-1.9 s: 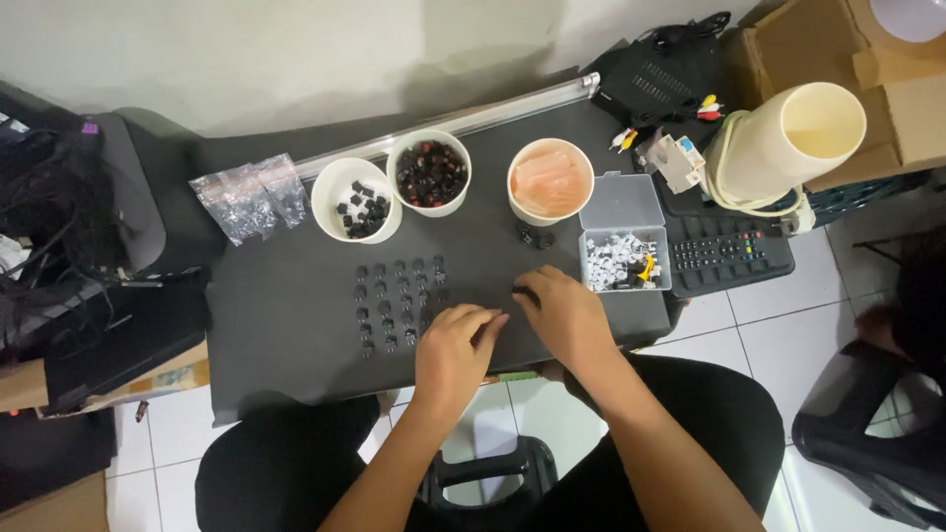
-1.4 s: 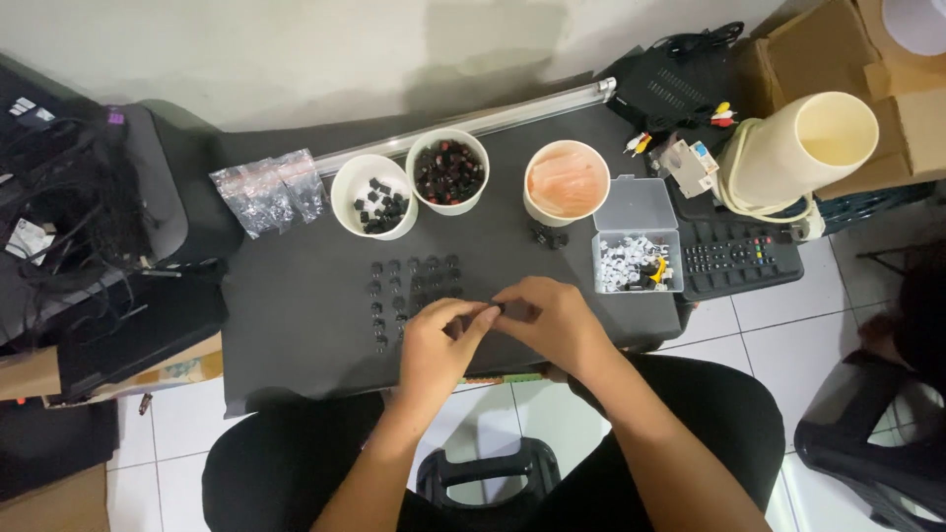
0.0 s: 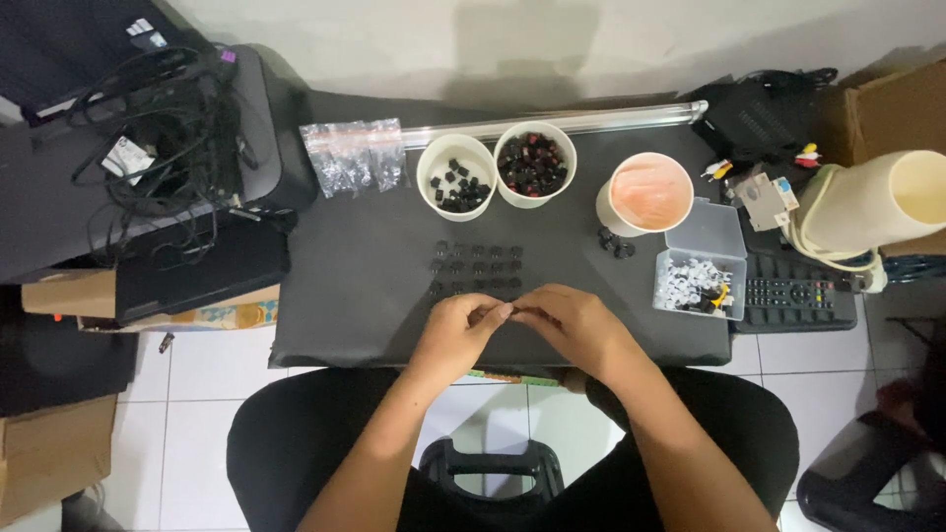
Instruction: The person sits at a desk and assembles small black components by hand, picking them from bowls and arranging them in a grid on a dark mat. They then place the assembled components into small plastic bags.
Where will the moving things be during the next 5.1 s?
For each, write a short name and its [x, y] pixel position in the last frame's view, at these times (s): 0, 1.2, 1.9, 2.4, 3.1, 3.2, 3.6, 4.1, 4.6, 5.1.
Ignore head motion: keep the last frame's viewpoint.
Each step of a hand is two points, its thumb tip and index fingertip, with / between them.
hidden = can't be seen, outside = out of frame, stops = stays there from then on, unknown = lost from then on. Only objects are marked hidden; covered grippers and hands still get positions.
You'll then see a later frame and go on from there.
left hand: [509, 307]/[508, 308] [505, 321]/[501, 321] [508, 323]/[503, 323] [500, 321]/[498, 321] [492, 312]/[487, 309] [493, 312]/[488, 310] [496, 313]/[491, 310] [528, 285]/[524, 284] [600, 268]/[595, 265] [619, 277]/[614, 274]
right hand: [519, 313]/[512, 305] [526, 320]/[523, 319] [527, 325]/[525, 322] [532, 320]/[533, 319] [537, 295]/[538, 293] [538, 296]/[537, 294] [526, 299]/[528, 297] [625, 240]/[630, 237] [643, 220]/[645, 219] [649, 211]/[643, 214]

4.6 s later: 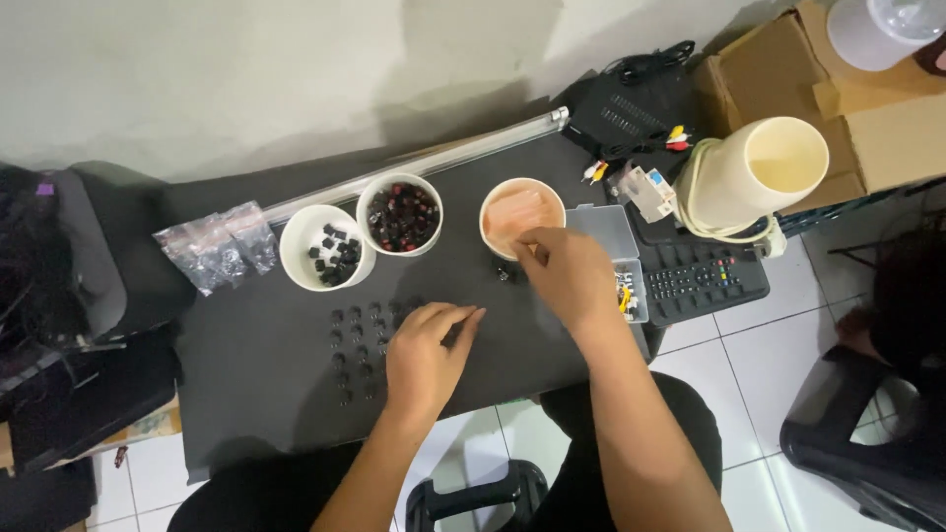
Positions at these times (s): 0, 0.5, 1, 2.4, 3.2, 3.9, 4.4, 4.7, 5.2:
small black component: [415, 301] [415, 301] [415, 301] [415, 301] [415, 301] [411, 305] [387, 338] [383, 348] hidden
small clear zip bag: hidden [517, 240] [416, 342] [371, 382] [366, 374] [332, 369] [343, 372] stops
left hand: [477, 314]/[473, 312] [496, 321]/[492, 318] [373, 340]/[396, 313] [384, 378]/[364, 354] [362, 357]/[358, 349] [359, 370]/[330, 338] [370, 374]/[352, 343] [374, 376]/[354, 345] [367, 371]/[348, 340]
right hand: [517, 249]/[523, 245] [514, 244]/[514, 244] [427, 315]/[422, 329] [373, 352]/[361, 339] [381, 345]/[374, 342] [398, 313]/[399, 305] [378, 353]/[366, 340] [375, 358]/[363, 347] [398, 324]/[398, 313]

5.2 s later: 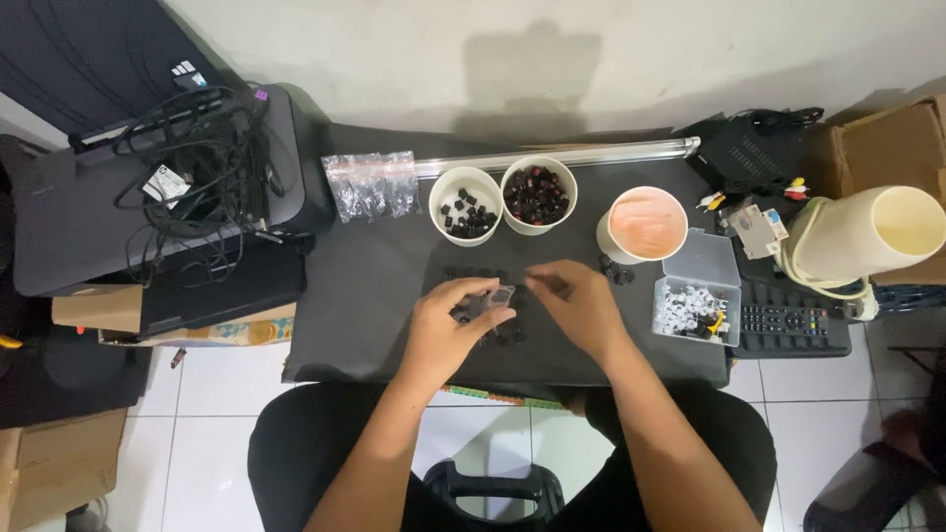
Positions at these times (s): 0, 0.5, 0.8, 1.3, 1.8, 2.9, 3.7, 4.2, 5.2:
small black component: [519, 337] [519, 337] [519, 337] [519, 337] [519, 337] [519, 337] [519, 337] [519, 337] [518, 301]
small black component: [520, 324] [520, 324] [520, 324] [520, 324] [520, 324] [520, 322] [526, 291] hidden hidden
left hand: [512, 308]/[497, 279] [512, 312]/[498, 281] [513, 311]/[500, 281] [508, 308]/[495, 278] [507, 308]/[492, 278] [512, 314]/[499, 282] [519, 319]/[507, 287] [516, 317]/[506, 287] [525, 319]/[515, 290]
right hand: [531, 281]/[530, 273] [526, 279]/[525, 274] [524, 290]/[523, 280] [532, 293]/[525, 280] [532, 305]/[528, 301] [529, 325]/[522, 313] [534, 297]/[525, 284] [532, 316]/[523, 308] [526, 305]/[519, 297]

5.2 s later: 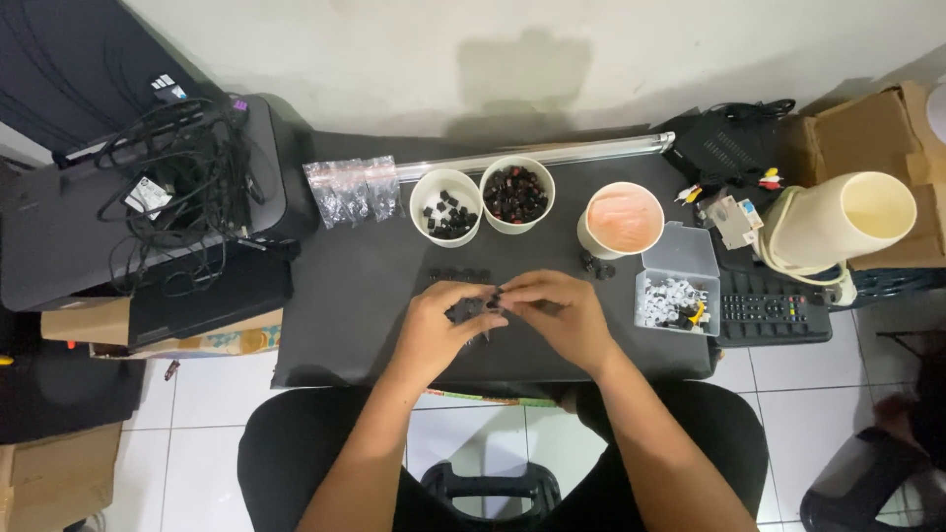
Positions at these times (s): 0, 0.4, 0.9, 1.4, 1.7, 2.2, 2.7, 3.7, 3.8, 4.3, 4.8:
small clear zip bag: [480, 307] [484, 306] [480, 314] [493, 303] [496, 296] [494, 303] [494, 305] [506, 290] [511, 285] [514, 287] [502, 282]
left hand: [505, 315]/[495, 287] [502, 316]/[492, 288] [500, 320]/[457, 322] [488, 300]/[483, 295] [484, 292]/[485, 290] [487, 292]/[489, 290] [486, 294]/[486, 294] [515, 316]/[500, 292] [500, 306]/[498, 296] [493, 296]/[496, 291] [482, 284]/[486, 287]
right hand: [505, 302]/[498, 294] [510, 300]/[504, 285] [496, 306]/[486, 299] [510, 292]/[505, 290] [507, 288]/[503, 286] [501, 296]/[498, 289] [500, 298]/[502, 294] [525, 276]/[530, 277] [535, 272]/[537, 274] [520, 276]/[526, 263] [518, 270]/[518, 268]

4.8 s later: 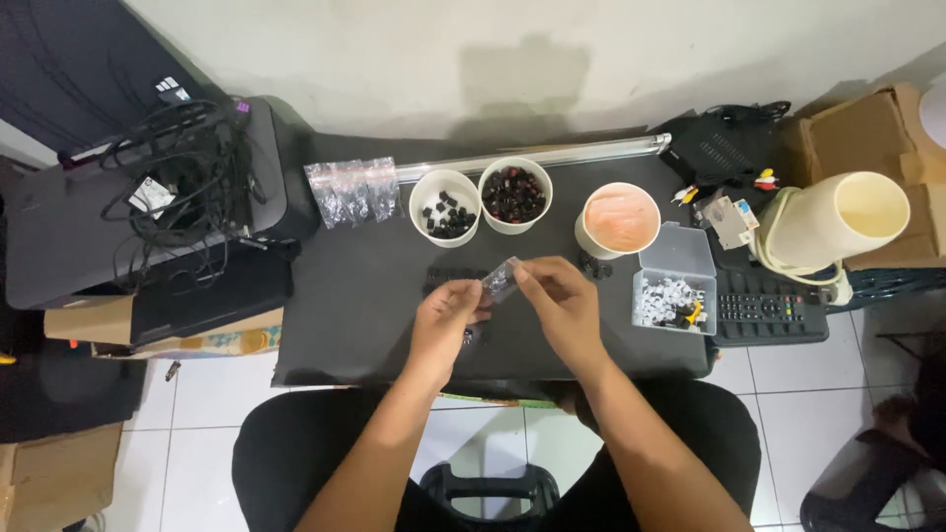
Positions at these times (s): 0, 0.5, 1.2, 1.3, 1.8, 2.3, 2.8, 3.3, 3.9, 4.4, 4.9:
small clear zip bag: [500, 282] [421, 278] [326, 220] stops
left hand: [480, 284]/[484, 287] [396, 278]/[400, 281] [312, 243]/[323, 243] [310, 244]/[317, 244] [320, 262]/[318, 255] [427, 317]/[432, 317] [504, 284]/[505, 284] [616, 245]/[609, 244] [614, 233]/[603, 235] [625, 212]/[616, 219] [637, 206]/[623, 203]
right hand: [515, 269]/[515, 267] [439, 270]/[435, 261] [317, 194]/[315, 191] [322, 194]/[320, 190] [320, 228]/[327, 223] [468, 321]/[469, 315] [562, 293]/[565, 285] [651, 245]/[644, 241] [654, 230]/[648, 233] [653, 235]/[645, 215] [666, 212]/[655, 201]

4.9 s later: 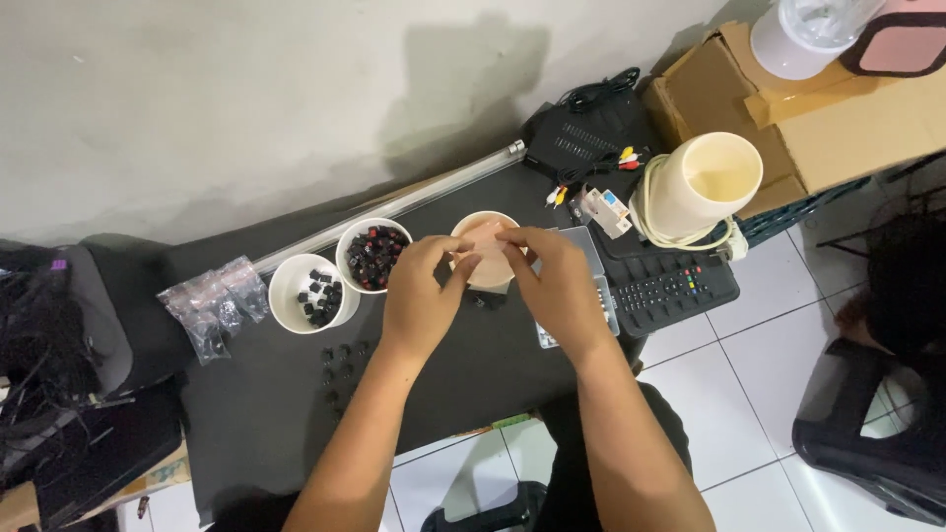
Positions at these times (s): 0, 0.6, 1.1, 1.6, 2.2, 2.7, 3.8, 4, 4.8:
small clear zip bag: [486, 263] [405, 304] [325, 399] [323, 412] [342, 386] [344, 379] [303, 390] [306, 387] [317, 383]
small black component: hidden hidden hidden hidden hidden [327, 368] [357, 354] [348, 346] [319, 378]
left hand: [479, 251]/[468, 248] [381, 306]/[378, 306] [306, 383]/[308, 356] [332, 405]/[298, 370] [336, 397]/[320, 379] [340, 381]/[324, 379] [327, 388]/[311, 359] [329, 389]/[313, 360] [335, 385]/[323, 358]
right hand: [509, 248]/[497, 238] [404, 330]/[408, 312] [319, 431]/[324, 413] [338, 391]/[329, 382] [354, 371]/[348, 375] [362, 369]/[356, 369] [367, 356]/[367, 350] [362, 342]/[362, 336] [358, 359]/[349, 351]

